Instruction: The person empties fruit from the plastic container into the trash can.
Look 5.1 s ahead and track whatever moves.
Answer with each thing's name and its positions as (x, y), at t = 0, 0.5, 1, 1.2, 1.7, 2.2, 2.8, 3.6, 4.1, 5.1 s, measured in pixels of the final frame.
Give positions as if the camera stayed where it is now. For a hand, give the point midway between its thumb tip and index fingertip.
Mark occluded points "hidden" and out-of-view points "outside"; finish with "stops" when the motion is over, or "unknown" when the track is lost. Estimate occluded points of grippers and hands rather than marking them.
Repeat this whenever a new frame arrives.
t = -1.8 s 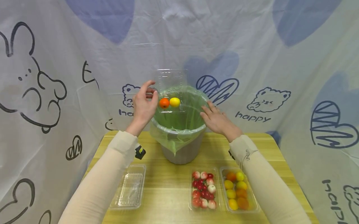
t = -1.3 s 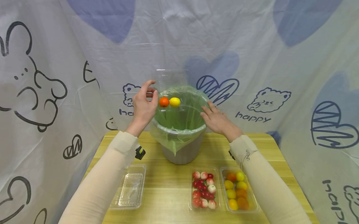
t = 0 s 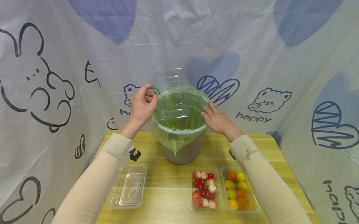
clear plastic container: (171, 95) (170, 101) (172, 109) (172, 112) (173, 123) (173, 139) (171, 159) (171, 180) (170, 188) (169, 194)
left hand: (156, 92) (155, 98) (156, 103) (157, 105) (156, 114) (156, 133) (157, 150) (159, 169) (158, 175) (157, 180)

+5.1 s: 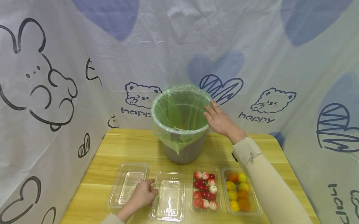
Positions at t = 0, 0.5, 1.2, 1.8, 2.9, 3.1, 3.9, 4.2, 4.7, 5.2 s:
clear plastic container: (205, 190) (205, 190) (205, 190) (205, 190) (207, 190) (207, 190) (207, 191) (206, 191) (206, 190) (203, 183)
left hand: (156, 182) (157, 179) (174, 177) (187, 178) (192, 176) (192, 177) (192, 178) (194, 178) (193, 176) (189, 170)

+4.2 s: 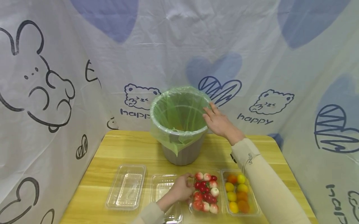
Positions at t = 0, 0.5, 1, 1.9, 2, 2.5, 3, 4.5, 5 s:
clear plastic container: (205, 192) (205, 191) (202, 184) (197, 177) (197, 176) (196, 171) (193, 159) (180, 102) (179, 99)
bunch of cherries and small peaches: (206, 192) (205, 191) (203, 185) (198, 178) (197, 177) (196, 172) (193, 161) (181, 105) (180, 102)
left hand: (193, 179) (192, 177) (188, 172) (180, 164) (180, 163) (178, 158) (174, 147) (164, 99) (165, 97)

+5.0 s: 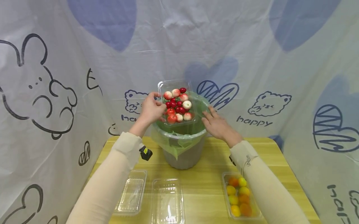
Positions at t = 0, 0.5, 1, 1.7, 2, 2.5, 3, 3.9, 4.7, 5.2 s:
clear plastic container: (176, 103) (174, 100) (174, 100) (174, 98) (173, 96) stops
bunch of cherries and small peaches: (177, 106) (175, 102) (175, 102) (175, 108) (175, 107) (175, 106) (175, 105) (175, 110) (180, 113) hidden
left hand: (163, 102) (161, 101) (161, 100) (160, 99) (159, 98) stops

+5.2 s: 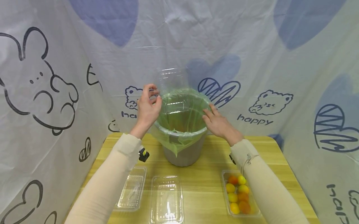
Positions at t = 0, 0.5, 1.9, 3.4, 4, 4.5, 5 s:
clear plastic container: (174, 91) (175, 94) (187, 117) (195, 165) (200, 180) (203, 189) (204, 194)
left hand: (159, 94) (158, 96) (169, 114) (177, 155) (181, 170) (186, 181) (188, 186)

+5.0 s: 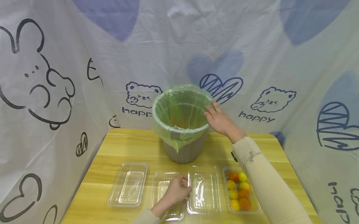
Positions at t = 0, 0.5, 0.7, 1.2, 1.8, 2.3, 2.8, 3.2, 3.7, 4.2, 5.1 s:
left hand: (189, 181) (191, 184) (191, 185) (191, 184) (175, 160) (149, 109) (156, 100) (159, 103) stops

